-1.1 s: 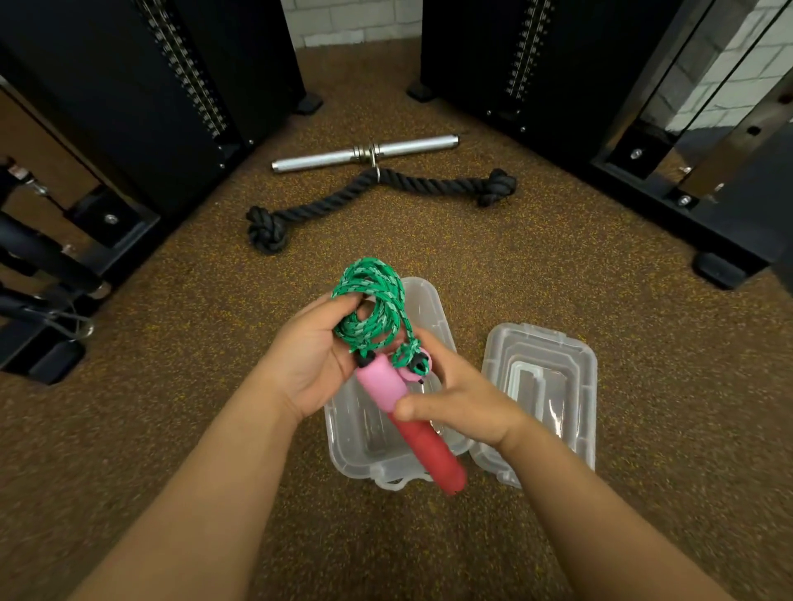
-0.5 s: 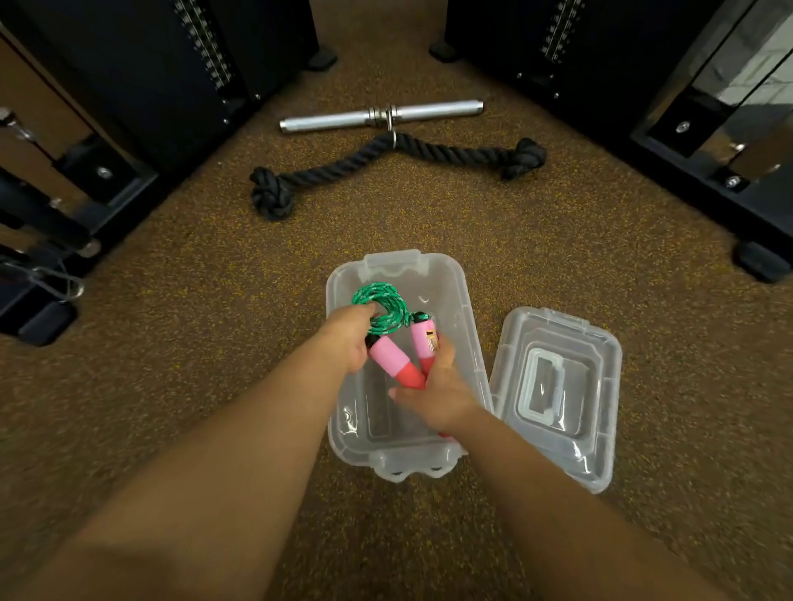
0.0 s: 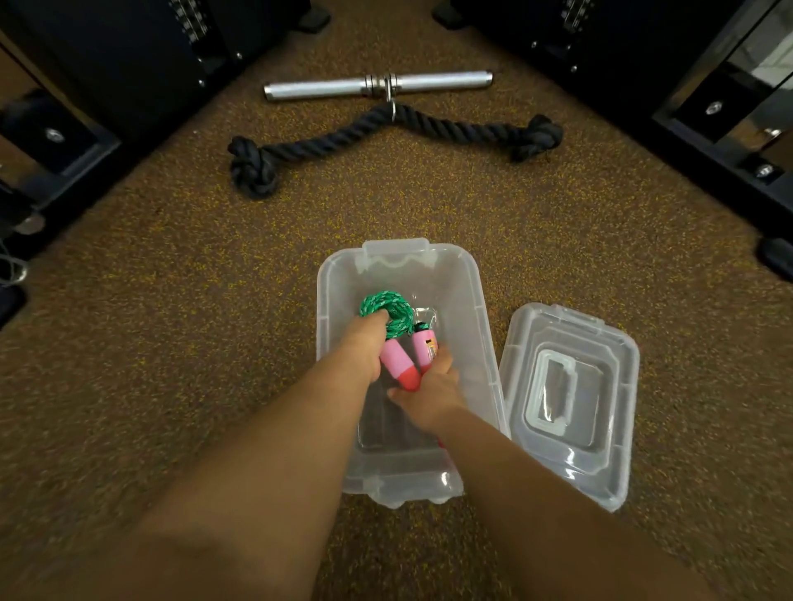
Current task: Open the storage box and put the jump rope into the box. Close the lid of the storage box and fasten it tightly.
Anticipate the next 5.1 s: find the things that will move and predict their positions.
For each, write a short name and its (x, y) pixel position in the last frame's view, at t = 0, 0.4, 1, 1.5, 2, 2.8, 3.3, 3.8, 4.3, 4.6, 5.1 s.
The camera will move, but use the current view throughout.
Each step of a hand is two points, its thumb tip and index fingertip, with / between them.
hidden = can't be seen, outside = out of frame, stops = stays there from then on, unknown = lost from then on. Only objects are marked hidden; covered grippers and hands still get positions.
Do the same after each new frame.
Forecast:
green jump rope with pink and red handles: (403, 346) (398, 347) (410, 375) stops
clear plastic box lid with handle: (569, 398) (569, 398) (569, 398) (571, 404) (563, 398) (580, 269) (405, 348) (406, 347) (406, 357) (405, 365) (411, 368)
left hand: (390, 312)/(390, 320) (391, 311)/(383, 330) (420, 309)/(405, 288) (602, 398)/(578, 365) (549, 438)/(493, 392) (513, 334)/(478, 285) (335, 408)/(318, 379) (336, 401)/(333, 372) (343, 428)/(328, 418) (335, 435)/(312, 410) (419, 547)/(409, 412)
right hand: (387, 393)/(440, 347) (384, 384)/(443, 341) (431, 347)/(426, 308) (632, 442)/(644, 412) (598, 457)/(617, 440) (658, 336)/(701, 313) (470, 387)/(498, 350) (469, 375)/(496, 341) (482, 402)/(478, 382) (492, 412)/(492, 400) (492, 428)/(449, 459)

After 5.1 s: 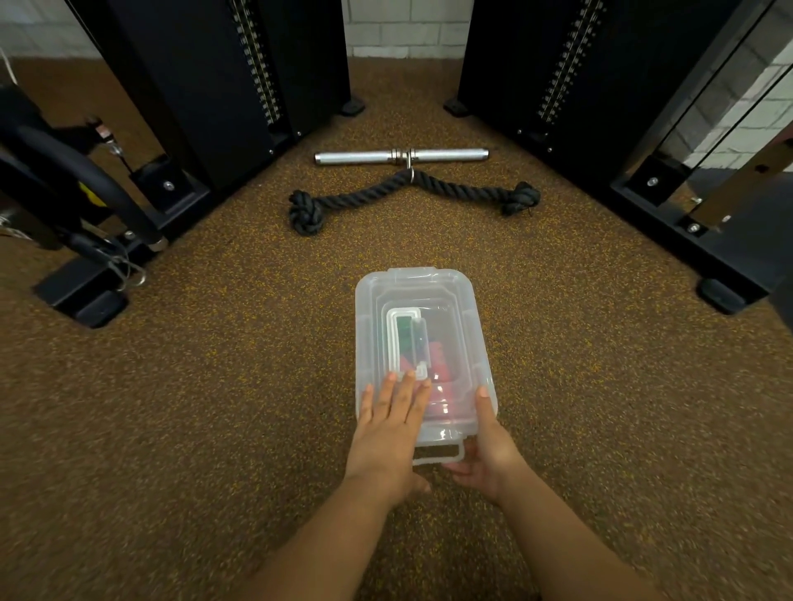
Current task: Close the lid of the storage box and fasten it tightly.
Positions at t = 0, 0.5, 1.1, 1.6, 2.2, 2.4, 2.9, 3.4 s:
left hand: (426, 471)/(422, 370) (418, 433)/(428, 367) (419, 378)/(407, 340) (406, 326)/(397, 292) (413, 278)/(390, 286) (422, 278)/(400, 284) (414, 281)/(403, 260) (412, 278)/(407, 264)
right hand: (478, 386)/(449, 419) (477, 388)/(455, 417) (468, 378)/(486, 344) (431, 328)/(436, 300) (406, 318)/(409, 286) (408, 320)/(410, 290) (431, 282)/(437, 257) (426, 276)/(431, 263)

